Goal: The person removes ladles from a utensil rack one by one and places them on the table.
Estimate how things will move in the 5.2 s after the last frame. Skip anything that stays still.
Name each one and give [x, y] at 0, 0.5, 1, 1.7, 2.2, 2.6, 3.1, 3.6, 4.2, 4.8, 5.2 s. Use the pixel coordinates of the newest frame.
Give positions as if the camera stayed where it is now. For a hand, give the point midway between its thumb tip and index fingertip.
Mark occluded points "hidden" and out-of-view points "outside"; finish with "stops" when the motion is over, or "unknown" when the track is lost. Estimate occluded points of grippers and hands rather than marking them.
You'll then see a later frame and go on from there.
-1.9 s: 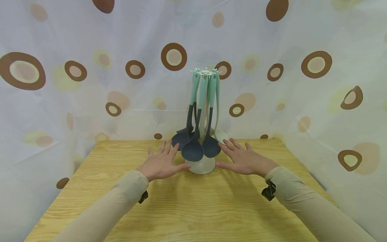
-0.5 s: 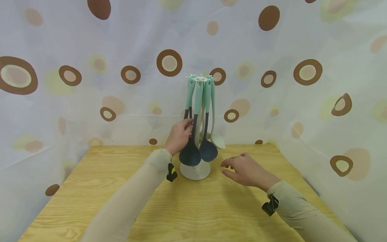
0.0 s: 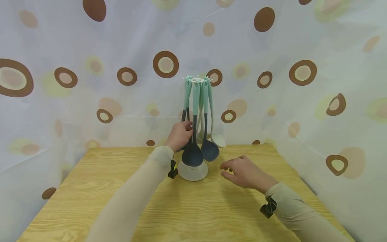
white utensil rack: [196, 131] [196, 131] [195, 134] [191, 140] stops
white ladle with mint handle: [212, 119] [212, 119] [212, 119] [212, 119] [212, 119] [208, 127] [209, 125] [224, 134] [249, 159] [261, 170] [261, 178]
left hand: [198, 125] [201, 129] [199, 132] [196, 137] [196, 141] stops
right hand: [224, 170] [225, 168] [230, 169] [225, 167] [221, 154] [213, 140] [210, 135] [225, 140] [248, 156] [259, 166] [260, 172]

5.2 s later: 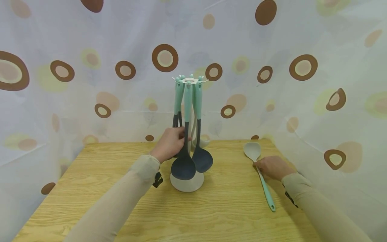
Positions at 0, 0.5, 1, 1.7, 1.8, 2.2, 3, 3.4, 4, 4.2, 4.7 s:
white ladle with mint handle: [260, 173] [262, 175] [266, 171] [266, 170] [266, 170] [254, 147] stops
dark ladle with mint handle: [199, 128] [199, 128] [199, 128] [199, 128] [199, 128] [199, 128] [198, 129] [200, 128] [219, 132] [225, 139] [237, 157]
right hand: [259, 168] [257, 168] [263, 164] [263, 164] [262, 164] [244, 154] [202, 138] [204, 139] [221, 140] [229, 146] [240, 154]

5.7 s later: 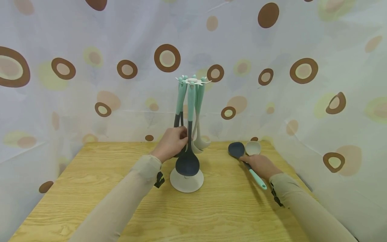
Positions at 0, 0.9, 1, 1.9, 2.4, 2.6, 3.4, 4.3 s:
dark ladle with mint handle: [247, 165] [246, 174] [248, 178] stops
dark ladle with mint handle: [190, 131] [190, 131] [190, 131] [190, 131] [197, 129] [196, 129] [211, 128] [226, 162]
right hand: [246, 161] [242, 161] [239, 159] [206, 144] [200, 141] [198, 141] [212, 138] [226, 158]

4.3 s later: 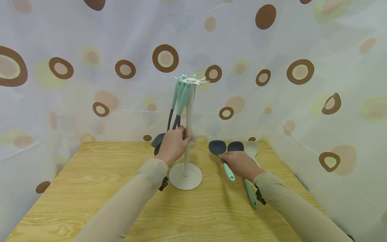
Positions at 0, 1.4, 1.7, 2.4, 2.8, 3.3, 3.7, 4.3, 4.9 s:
white utensil rack: [189, 132] [188, 133] [189, 133] [189, 133] [189, 133] [189, 133] [189, 133] [182, 132] [176, 130]
dark ladle with mint handle: [223, 161] [230, 176] stops
left hand: [195, 136] [195, 137] [195, 136] [188, 139] [185, 127] [190, 132] [193, 137] [187, 134] [184, 134]
right hand: [224, 157] [229, 166] [229, 165] [226, 164] [225, 164] [225, 165] [221, 165] [215, 164] [201, 157]

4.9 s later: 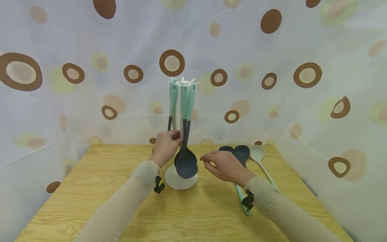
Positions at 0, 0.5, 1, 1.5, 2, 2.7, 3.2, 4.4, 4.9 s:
dark ladle with mint handle: [187, 131] [189, 132] [189, 131] [197, 133] [214, 131] [214, 168] [212, 171] [219, 180] [219, 181]
right hand: [206, 159] [192, 143] [191, 141] [199, 143] [215, 141] [215, 163] [216, 167] [221, 171] [211, 162]

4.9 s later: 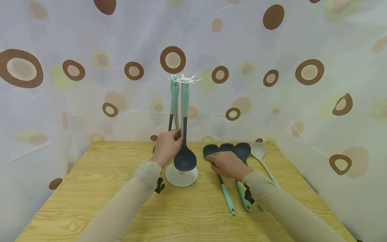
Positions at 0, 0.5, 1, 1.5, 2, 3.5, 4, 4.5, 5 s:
white utensil rack: [182, 130] [182, 130] [182, 130] [189, 130] stops
dark ladle with mint handle: [185, 127] [185, 127] [183, 129] [188, 128] [190, 126] [163, 136] [146, 157] [140, 168] [132, 180]
left hand: [189, 134] [188, 135] [187, 138] [191, 137] [197, 136] [172, 144] [155, 159] [149, 169] [139, 175]
right hand: [212, 160] [193, 136] [185, 132] [192, 133] stops

